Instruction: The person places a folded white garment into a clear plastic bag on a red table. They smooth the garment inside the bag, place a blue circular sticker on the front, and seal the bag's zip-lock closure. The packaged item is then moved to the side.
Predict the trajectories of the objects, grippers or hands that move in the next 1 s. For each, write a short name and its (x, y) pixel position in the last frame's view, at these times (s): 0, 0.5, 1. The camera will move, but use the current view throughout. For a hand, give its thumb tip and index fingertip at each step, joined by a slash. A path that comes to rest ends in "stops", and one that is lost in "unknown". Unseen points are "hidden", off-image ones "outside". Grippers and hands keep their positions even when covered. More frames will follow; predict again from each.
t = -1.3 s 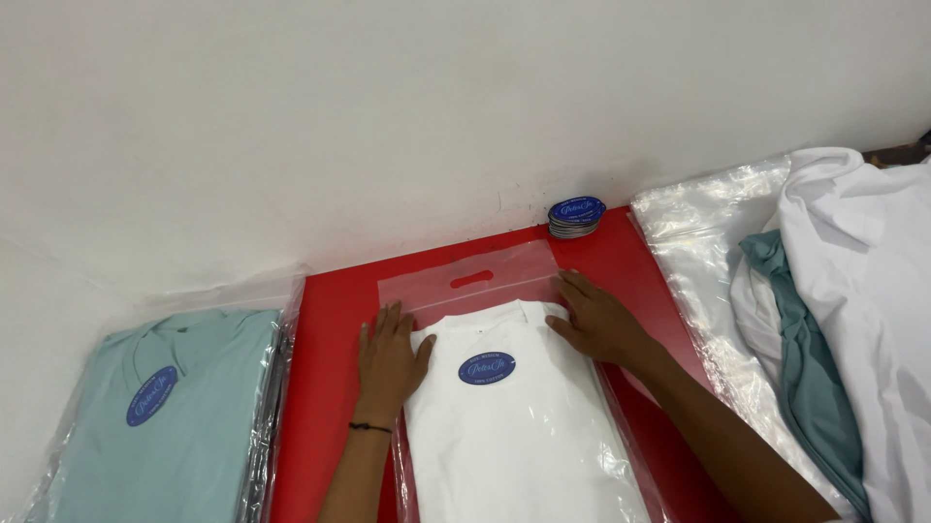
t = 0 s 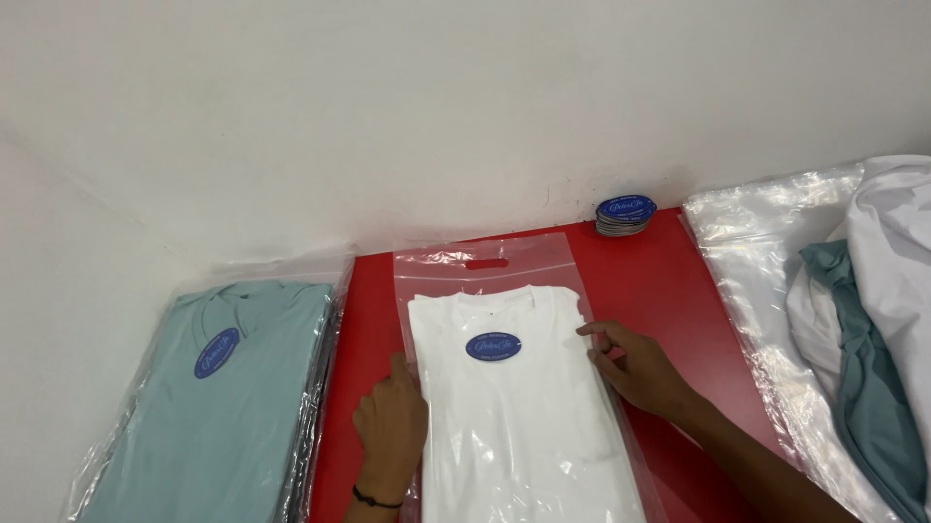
white shirt in clear plastic bag: (515, 401) (328, 394) (239, 416)
left hand: (402, 384)/(402, 374) (218, 355)/(218, 353) (179, 381)/(167, 365)
right hand: (593, 353)/(580, 334) (427, 353)/(418, 332) (360, 446)/(318, 392)

